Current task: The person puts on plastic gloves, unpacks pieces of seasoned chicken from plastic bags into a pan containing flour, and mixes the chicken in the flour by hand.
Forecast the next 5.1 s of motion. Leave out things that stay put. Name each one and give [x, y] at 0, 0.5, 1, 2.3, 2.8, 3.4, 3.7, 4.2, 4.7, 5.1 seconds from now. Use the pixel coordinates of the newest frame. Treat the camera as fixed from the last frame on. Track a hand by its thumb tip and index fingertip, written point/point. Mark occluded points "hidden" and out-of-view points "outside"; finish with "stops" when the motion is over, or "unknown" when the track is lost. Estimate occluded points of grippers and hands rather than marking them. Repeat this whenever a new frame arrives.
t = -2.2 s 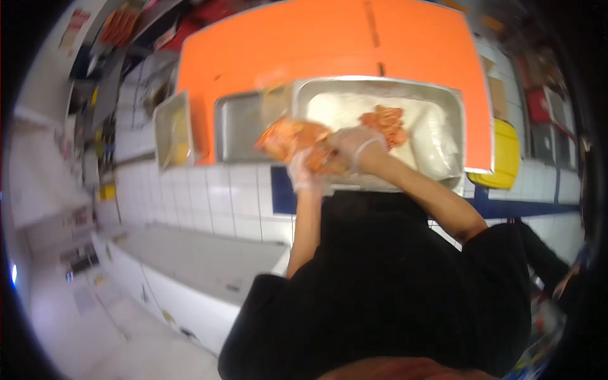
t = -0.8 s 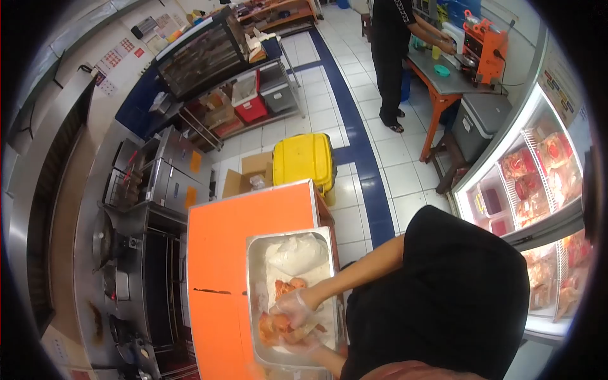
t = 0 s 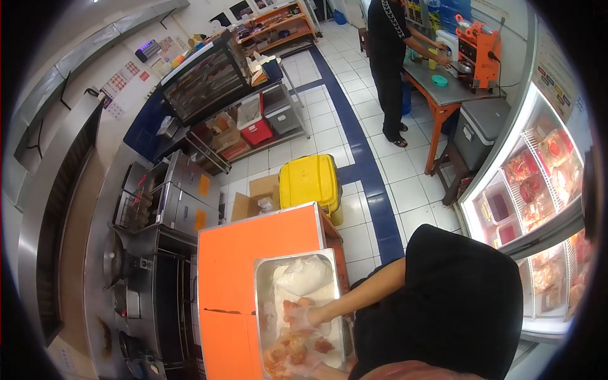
clear plastic bag of seasoned chicken: [287, 353] [282, 355] [285, 339] [386, 102] [380, 83] [390, 88] [396, 80] [401, 85] [410, 90] [407, 95]
left hand: [292, 348]/[287, 343] [292, 344]/[289, 339] [294, 331]/[290, 325] [391, 113]/[390, 109] [385, 86]/[382, 88] [389, 83]/[376, 87] [396, 75]/[383, 81] [399, 85]/[387, 88] [404, 100]/[390, 110] [401, 100]/[394, 106]
right hand: [290, 325]/[285, 324] [293, 339]/[284, 334] [303, 330]/[297, 329] [404, 104]/[401, 105] [399, 85]/[396, 87] [398, 84]/[394, 92] [411, 82]/[405, 84] [415, 81]/[411, 86] [430, 73]/[417, 75] [421, 86]/[416, 87]

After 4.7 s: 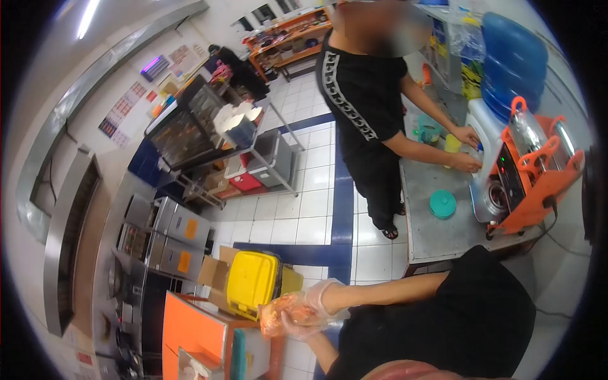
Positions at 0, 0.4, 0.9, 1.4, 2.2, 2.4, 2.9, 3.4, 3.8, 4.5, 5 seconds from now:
clear plastic bag of seasoned chicken: [287, 314] [295, 306] [298, 309] [294, 312] [296, 315] [296, 315] [306, 318] [316, 308] [312, 310] [305, 341] outside
seasoned chicken piece: hidden hidden hidden hidden hidden hidden hidden hidden hidden [306, 329] [272, 372]
left hand: [286, 313]/[277, 306] [291, 304]/[296, 292] [295, 306]/[299, 293] [290, 310]/[290, 299] [293, 313]/[295, 301] [295, 312]/[297, 298] [307, 314]/[298, 307] [316, 304]/[317, 293] [311, 305]/[313, 294] [300, 336]/[299, 325] outside
right hand: [311, 322]/[299, 308] [316, 307]/[316, 299] [321, 310]/[321, 302] [319, 316]/[319, 308] [313, 320]/[315, 311] [312, 319]/[309, 307] [317, 320]/[311, 310] [325, 313]/[320, 303] [317, 317]/[316, 307] [311, 330]/[305, 326] [279, 375]/[272, 374]

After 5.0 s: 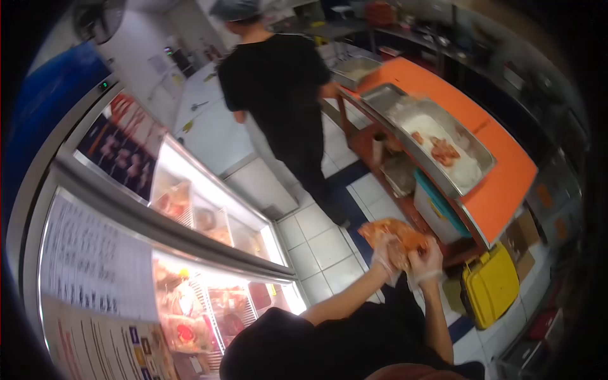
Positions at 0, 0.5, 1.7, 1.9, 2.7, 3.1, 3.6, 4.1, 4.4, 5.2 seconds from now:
clear plastic bag of seasoned chicken: [389, 237] [398, 120] [392, 92] [392, 92] [390, 93] [392, 96] [387, 98] [385, 97] [387, 90] [386, 83]
seasoned chicken piece: [416, 243] [427, 118] hidden hidden hidden hidden hidden hidden hidden hidden
seasoned chicken piece: hidden hidden hidden hidden [402, 91] [417, 96] [416, 94] hidden hidden hidden
left hand: [393, 234]/[395, 234] [400, 116]/[403, 117] [394, 88]/[396, 92] [394, 87]/[396, 91] [393, 94]/[395, 95] [395, 99]/[396, 100] [387, 97]/[389, 99] [387, 98]/[387, 99] [389, 98]/[391, 100] [390, 86]/[394, 89]
right hand: [409, 248]/[414, 240] [425, 116]/[425, 119] [399, 101]/[403, 105] [398, 101]/[402, 104] [407, 92]/[410, 91] [420, 95]/[421, 96] [420, 91]/[415, 93] [402, 93]/[405, 96] [392, 91]/[391, 86] [392, 86]/[394, 80]

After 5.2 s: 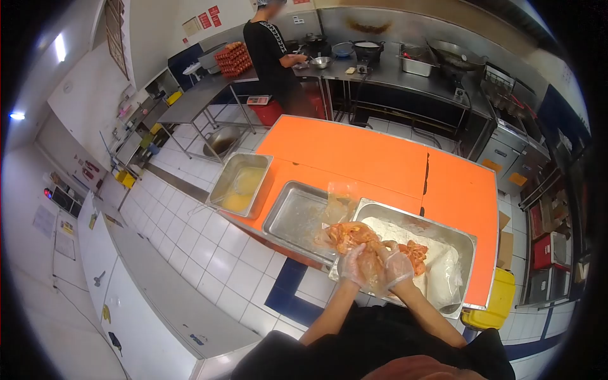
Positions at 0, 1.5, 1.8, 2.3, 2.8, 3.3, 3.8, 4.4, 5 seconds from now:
clear plastic bag of seasoned chicken: [353, 245] [358, 243] [359, 247] [355, 256] [362, 269] [371, 330] [376, 356] [386, 357] [323, 376]
seasoned chicken piece: hidden [404, 247] [409, 239] [405, 263] hidden hidden hidden hidden hidden
left hand: [360, 244]/[366, 240] [367, 255]/[365, 254] [366, 260]/[362, 251] [359, 266]/[355, 258] [371, 279]/[364, 271] [359, 354]/[356, 349] outside outside outside
right hand: [378, 266]/[376, 247] [399, 247]/[397, 244] [413, 250]/[409, 248] [403, 260]/[400, 258] [393, 279]/[387, 275] [378, 318]/[372, 323] [372, 346]/[367, 350] [382, 355]/[376, 353] outside/[314, 378]

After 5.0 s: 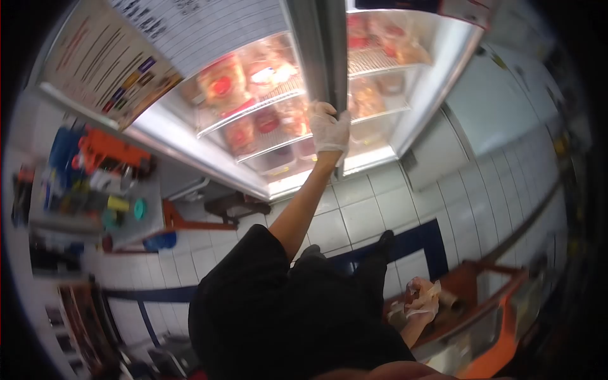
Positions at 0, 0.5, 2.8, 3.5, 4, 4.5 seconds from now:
clear plastic bag of seasoned chicken: [421, 294] [443, 168] hidden hidden hidden hidden
glass refrigerator door with white notices: [214, 81] [261, 30] [356, 317] hidden hidden hidden
left hand: [344, 113]/[333, 114] [327, 108]/[325, 121] [393, 376]/outside [414, 373]/[414, 376] outside outside
right hand: [423, 283]/[421, 281] [451, 167]/[445, 166] outside outside outside outside

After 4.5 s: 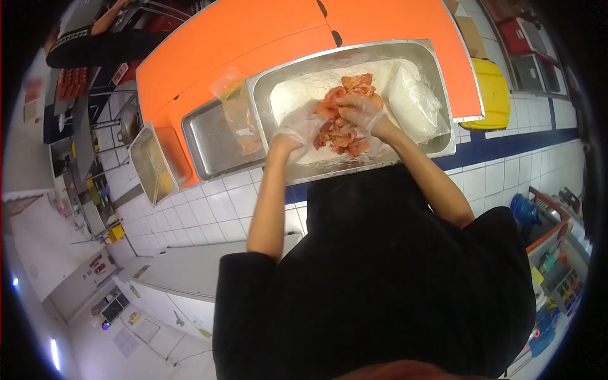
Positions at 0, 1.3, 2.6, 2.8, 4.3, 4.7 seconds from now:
pile of seasoned chicken pieces: [346, 116] [348, 111] [344, 118] [341, 121] [346, 128] [345, 126]
left hand: [324, 120]/[324, 110] [330, 133]/[327, 128] [337, 133]/[328, 113] [339, 130]/[329, 107] [345, 116]/[337, 98] [346, 116]/[342, 107]
right hand: [342, 109]/[336, 105] [226, 229]/[208, 212] [350, 102]/[358, 98] [343, 101]/[353, 97] [350, 113]/[344, 99] [354, 112]/[352, 102]

